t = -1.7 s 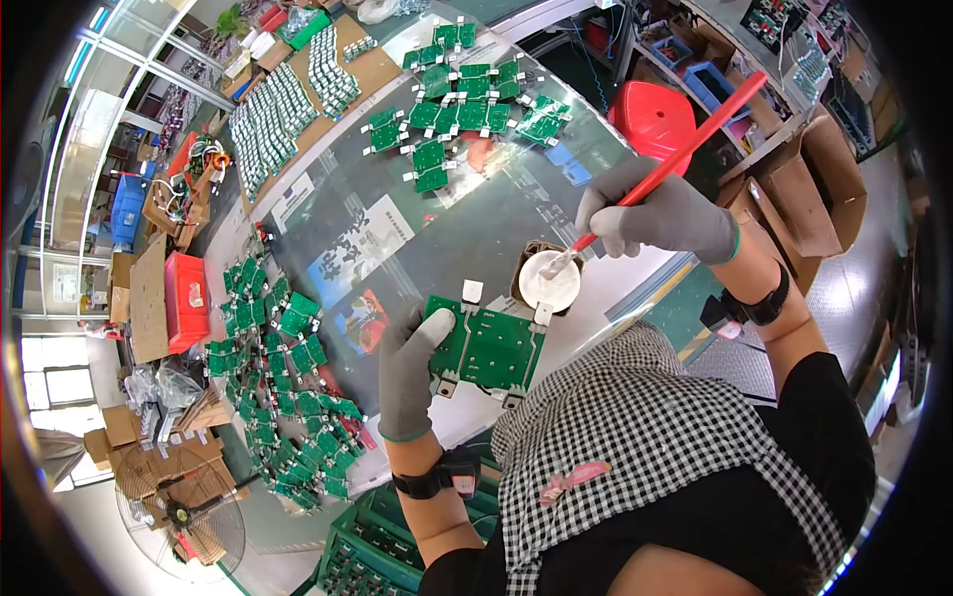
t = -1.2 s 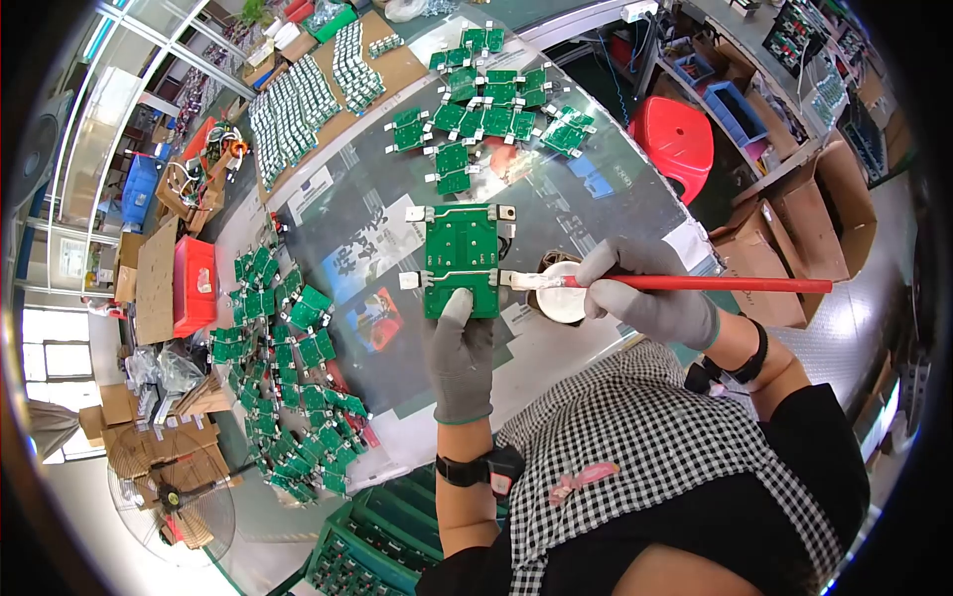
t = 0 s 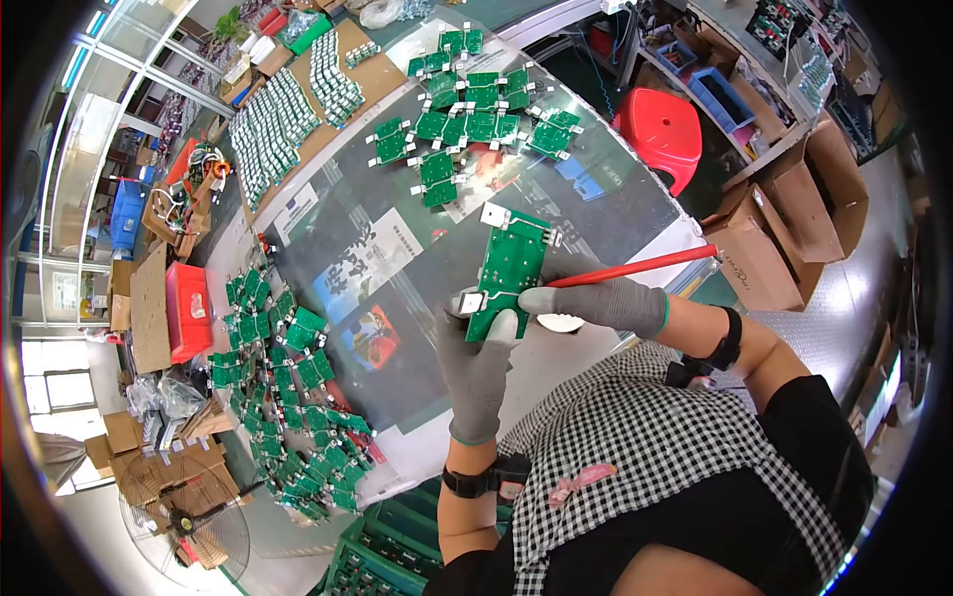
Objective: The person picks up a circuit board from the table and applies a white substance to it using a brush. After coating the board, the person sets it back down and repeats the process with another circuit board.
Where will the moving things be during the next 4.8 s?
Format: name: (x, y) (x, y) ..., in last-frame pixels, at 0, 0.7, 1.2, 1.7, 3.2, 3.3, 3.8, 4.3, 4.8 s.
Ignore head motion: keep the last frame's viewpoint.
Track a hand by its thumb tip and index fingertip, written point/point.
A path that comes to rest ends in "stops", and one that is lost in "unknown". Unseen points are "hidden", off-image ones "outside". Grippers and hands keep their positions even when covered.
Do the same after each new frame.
red-handled brush: (610, 273) (647, 275) (689, 266) (684, 262) (739, 183) (728, 176) (666, 242) (637, 275) (597, 263)
green circuit board: (506, 274) (468, 280) (468, 296) (472, 294) (483, 56) stops
green circuit board: (314, 370) (314, 370) (314, 370) (314, 370) (314, 370) (314, 370) (310, 371) (420, 371) (417, 365)
left hand: (506, 316)/(480, 297) (464, 321)/(452, 292) (462, 339)/(456, 304) (465, 331)/(460, 300) (456, 61)/(441, 58) (426, 110)/(408, 105) (331, 353)/(308, 359) (423, 392)/(406, 397) (434, 379)/(439, 383)
right hand: (526, 298)/(522, 300) (578, 283)/(568, 295) (633, 264)/(604, 272) (623, 261)/(600, 270) (717, 170)/(700, 176) (707, 166)/(689, 171) (631, 231)/(613, 232) (594, 293)/(586, 300) (571, 304)/(573, 309)

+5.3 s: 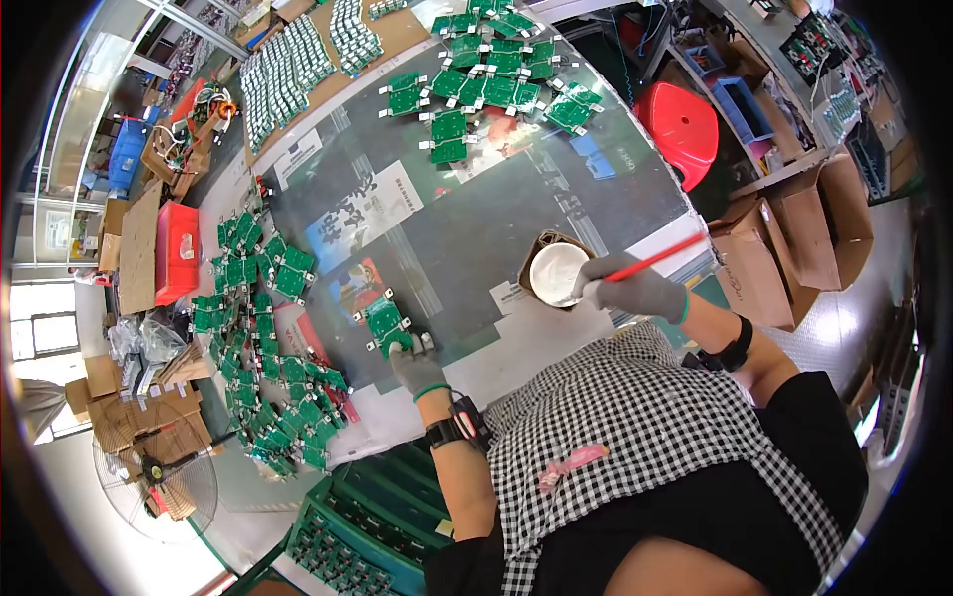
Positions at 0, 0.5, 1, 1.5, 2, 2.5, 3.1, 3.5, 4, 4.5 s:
red-handled brush: (637, 268) (639, 226) (644, 234) (661, 224) (672, 237) (686, 214) (659, 296) (665, 290) (696, 251) (694, 216)
green circuit board: (389, 326) (477, 320) (507, 366) (508, 368) (495, 357) (476, 336) (448, 263) (445, 269) (460, 268) (499, 183)
left hand: (394, 345)/(397, 339) (439, 336)/(448, 317) (469, 348)/(486, 339) (467, 349)/(485, 338) (450, 338)/(468, 325) (431, 328)/(451, 311) (446, 311)/(438, 274) (443, 315)/(428, 275) (453, 321)/(434, 283) (496, 194)/(499, 181)
right hand: (593, 286)/(587, 293) (613, 225)/(586, 246) (581, 295)/(564, 298) (593, 289)/(581, 295) (614, 300)/(598, 308) (619, 261)/(603, 263) (587, 296)/(570, 297) (588, 295)/(572, 293) (612, 247)/(604, 249) (631, 209)/(621, 216)

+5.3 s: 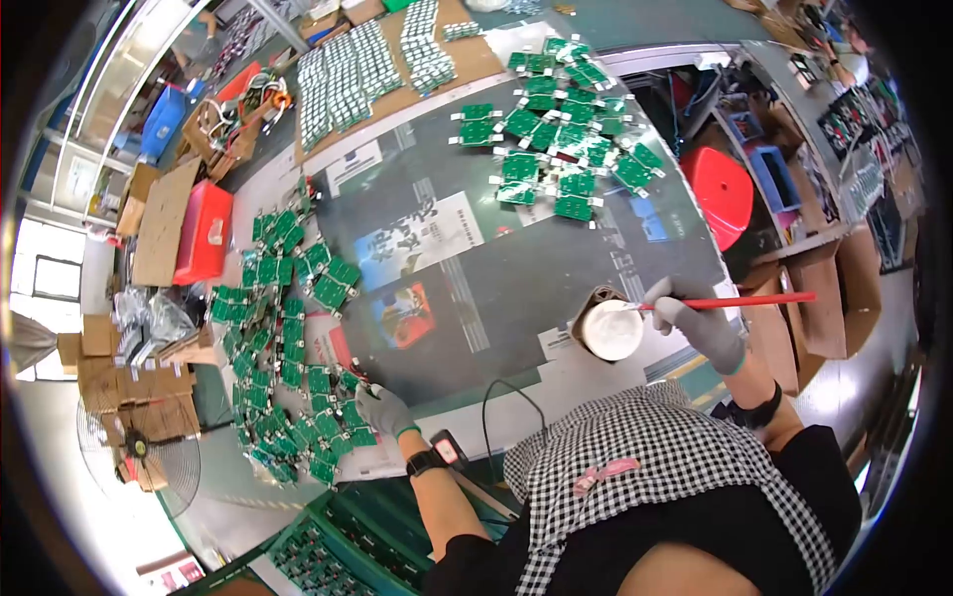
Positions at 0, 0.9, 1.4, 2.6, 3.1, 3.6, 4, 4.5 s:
red-handled brush: (712, 302) (691, 302) (684, 285) (735, 285) (734, 280) (749, 302) (764, 323) (739, 335)
green circuit board: (354, 384) (478, 351) (500, 381) (586, 393) (593, 393) (587, 389) (579, 321) (591, 302)
left hand: (376, 386)/(361, 385) (473, 377)/(469, 374) (469, 394)/(477, 383) (546, 364)/(552, 354) (545, 363)/(556, 354) (527, 359)/(540, 348) (524, 340)/(524, 313) (552, 343)/(539, 301)
right hand: (663, 304)/(653, 309) (646, 320)/(646, 331) (654, 290)/(650, 313) (675, 329)/(662, 334) (673, 323)/(661, 328) (692, 357)/(681, 364) (715, 340)/(697, 342) (684, 336)/(668, 342)

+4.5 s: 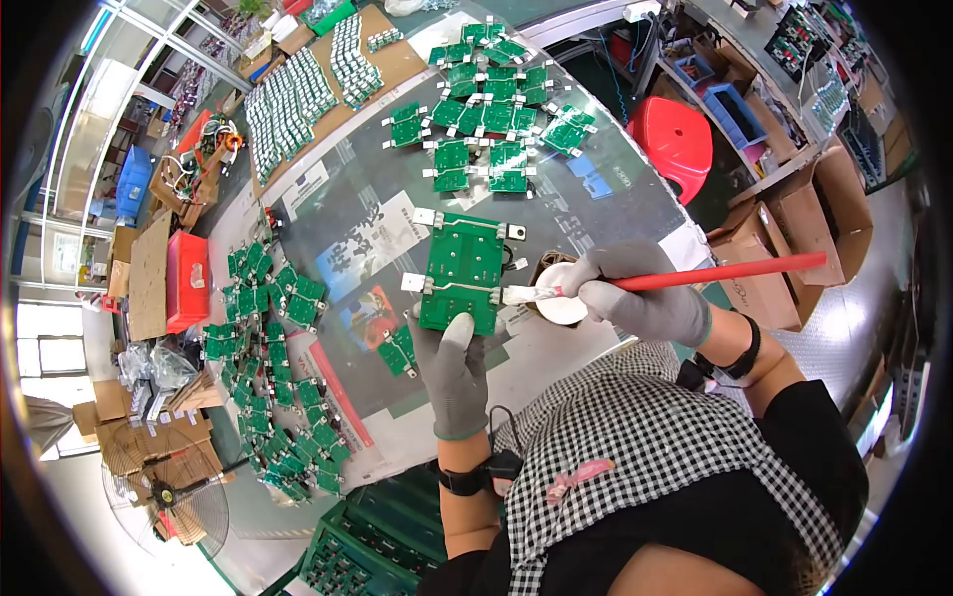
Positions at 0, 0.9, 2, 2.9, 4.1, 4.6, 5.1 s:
red-handled brush: (667, 279) (686, 252) (741, 248) (618, 263) (654, 266) (674, 290) (674, 265)
green circuit board: (463, 273) (470, 281) (563, 178) (571, 175) stops
green circuit board: (398, 352) (398, 352) (398, 352) (414, 339) (508, 393) (499, 387) (489, 379)
left hand: (462, 321)/(447, 281) (470, 335)/(445, 296) (549, 197)/(546, 185) (391, 354)/(393, 351) (468, 352)/(484, 336) (453, 347)/(469, 331) (440, 344)/(449, 323)
right hand: (593, 291)/(580, 301) (615, 250)/(601, 250) (705, 235)/(692, 241) (585, 295)/(585, 300) (604, 316)/(587, 325) (619, 344)/(608, 353) (617, 316)/(607, 327)

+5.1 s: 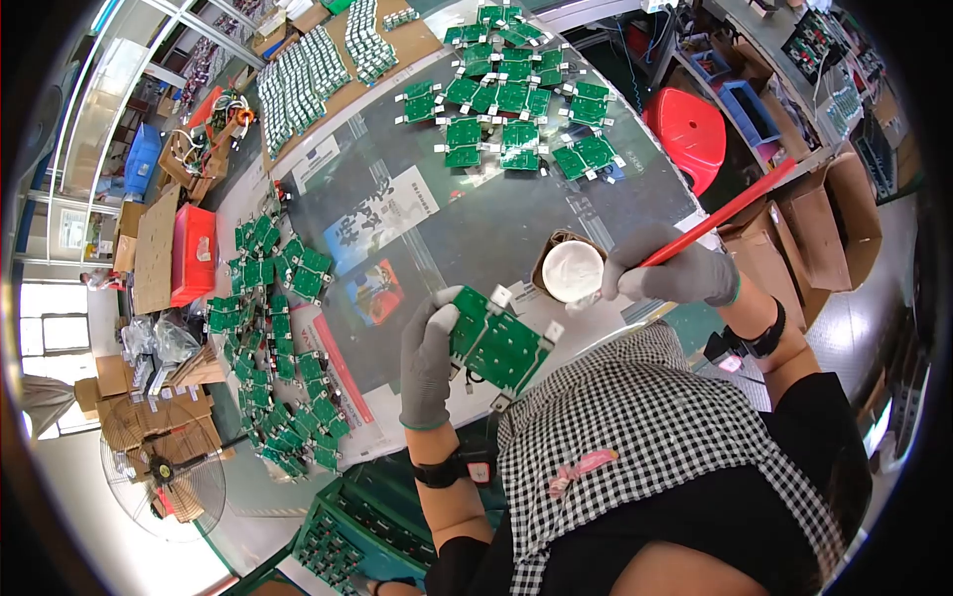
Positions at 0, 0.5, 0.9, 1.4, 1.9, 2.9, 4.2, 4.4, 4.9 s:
red-handled brush: (685, 238) (618, 225) (669, 258) (658, 292) (684, 257) (762, 223) (666, 266) (632, 272) (635, 231)
green circuit board: (496, 341) (455, 282) (467, 265) (459, 267) (474, 270) (559, 178) (640, 200) stops
green circuit board: (310, 273) (310, 273) (310, 273) (310, 273) (310, 273) (310, 273) (315, 271) (314, 272) (455, 318)
left hand: (446, 310)/(456, 291) (432, 310)/(429, 292) (457, 304)/(448, 277) (453, 304)/(443, 278) (462, 311)/(452, 281) (540, 194)/(538, 184) (312, 302)/(305, 289) (314, 287)/(313, 289) (416, 320)/(425, 317)
right hand: (627, 287)/(617, 298) (590, 263)/(596, 275) (607, 278)/(589, 286) (595, 300)/(582, 300) (622, 252)/(609, 257) (718, 204)/(701, 203) (627, 263)/(617, 260) (588, 277)/(579, 281) (613, 242)/(601, 256)

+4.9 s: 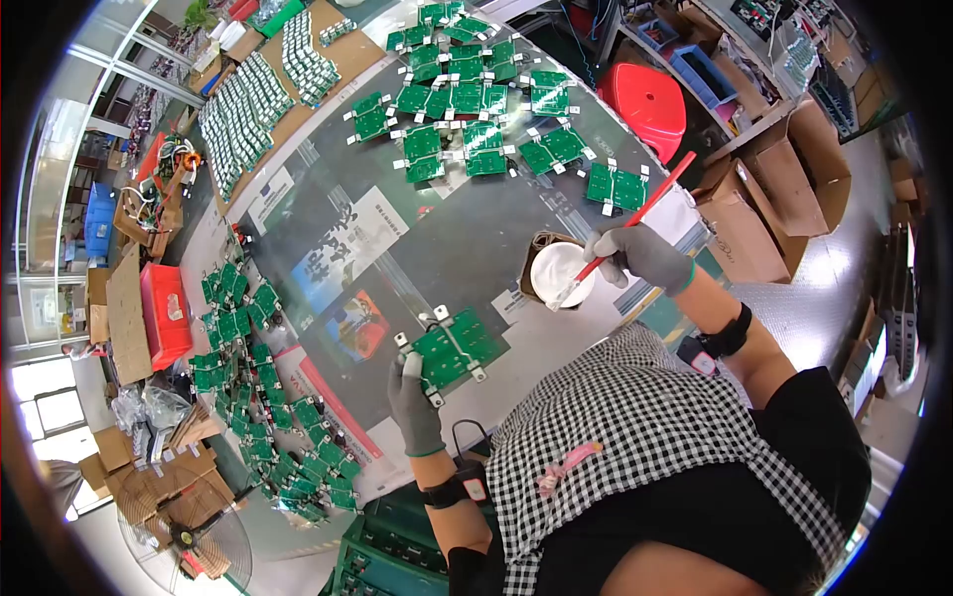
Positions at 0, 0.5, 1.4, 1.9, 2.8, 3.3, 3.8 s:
red-handled brush: (625, 228) (662, 233) (669, 232) (679, 228) (696, 316) (702, 282) (709, 266)
green circuit board: (453, 350) (542, 376) (527, 371) (525, 368) (469, 268) (480, 275) (491, 248)
left hand: (411, 357)/(419, 351) (502, 343)/(508, 342) (482, 340)/(487, 338) (474, 339)/(482, 334) (449, 300)/(441, 285) (450, 317)/(442, 297) (458, 286)/(453, 268)
right hand: (604, 243)/(593, 259) (599, 291)/(579, 300) (622, 297)/(611, 305) (629, 282)/(614, 286) (620, 325)/(607, 326) (637, 278)/(621, 278) (646, 259)/(628, 261)

